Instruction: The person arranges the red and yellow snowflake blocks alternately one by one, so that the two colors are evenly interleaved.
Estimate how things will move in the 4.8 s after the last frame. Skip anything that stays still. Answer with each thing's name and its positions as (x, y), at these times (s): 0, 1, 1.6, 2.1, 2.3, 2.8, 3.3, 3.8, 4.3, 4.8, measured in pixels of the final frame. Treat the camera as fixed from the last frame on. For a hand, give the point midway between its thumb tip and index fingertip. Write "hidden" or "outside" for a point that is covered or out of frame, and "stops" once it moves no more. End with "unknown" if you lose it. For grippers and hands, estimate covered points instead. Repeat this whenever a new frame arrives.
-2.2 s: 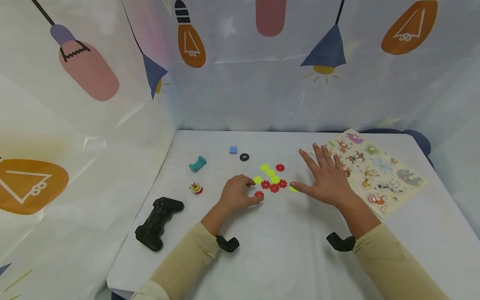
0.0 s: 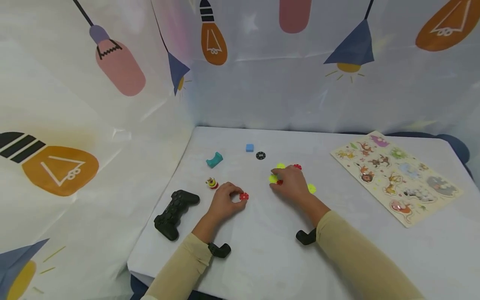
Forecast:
yellow snowflake block: (273, 179) (255, 197) stops
red snowflake block: (280, 182) (280, 182) (280, 182) (281, 183) (281, 184) (265, 197) stops
yellow snowflake block: (281, 167) (281, 167) (281, 167) (281, 167) (281, 167) (281, 167) (281, 167) (281, 167) (278, 171) (279, 199)
right hand: (273, 179) (252, 197) (270, 184) (282, 183) (280, 184) (264, 197) (269, 191) (284, 165) (279, 170) (278, 199)

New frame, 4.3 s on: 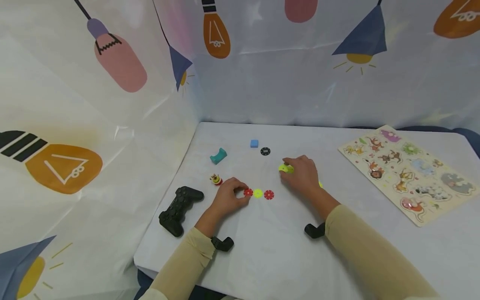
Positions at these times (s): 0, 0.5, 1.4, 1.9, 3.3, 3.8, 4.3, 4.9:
yellow snowflake block: (283, 167) (284, 196) stops
red snowflake block: (305, 181) (305, 181) (305, 181) (305, 179) (294, 198) stops
yellow snowflake block: (320, 185) (320, 185) (320, 185) (320, 185) (318, 184) (318, 184) (309, 200) (306, 201)
right hand: (285, 167) (283, 197) (306, 181) (307, 178) (314, 186) (320, 184) (311, 199) (307, 193)

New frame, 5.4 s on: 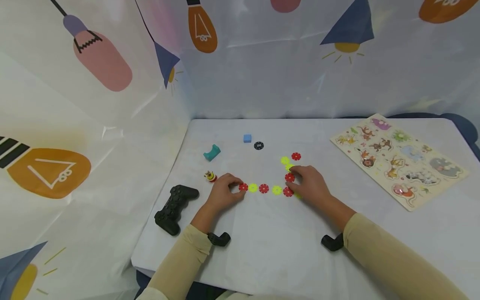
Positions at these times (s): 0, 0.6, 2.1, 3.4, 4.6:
red snowflake block: (289, 178) (307, 181) (312, 193) stops
yellow snowflake block: (289, 167) (289, 167) (289, 168) (327, 194) (327, 194)
right hand: (292, 179) (309, 181) (292, 167) (330, 195) (298, 154)

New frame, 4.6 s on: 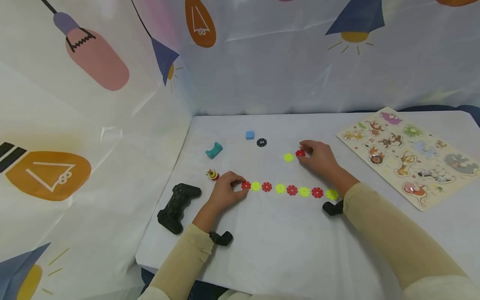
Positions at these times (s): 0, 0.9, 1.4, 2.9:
red snowflake block: (301, 153) (346, 193) stops
yellow snowflake block: (289, 157) (289, 157) (289, 157) (364, 193)
right hand: (303, 151) (348, 193) (332, 174) (365, 194)

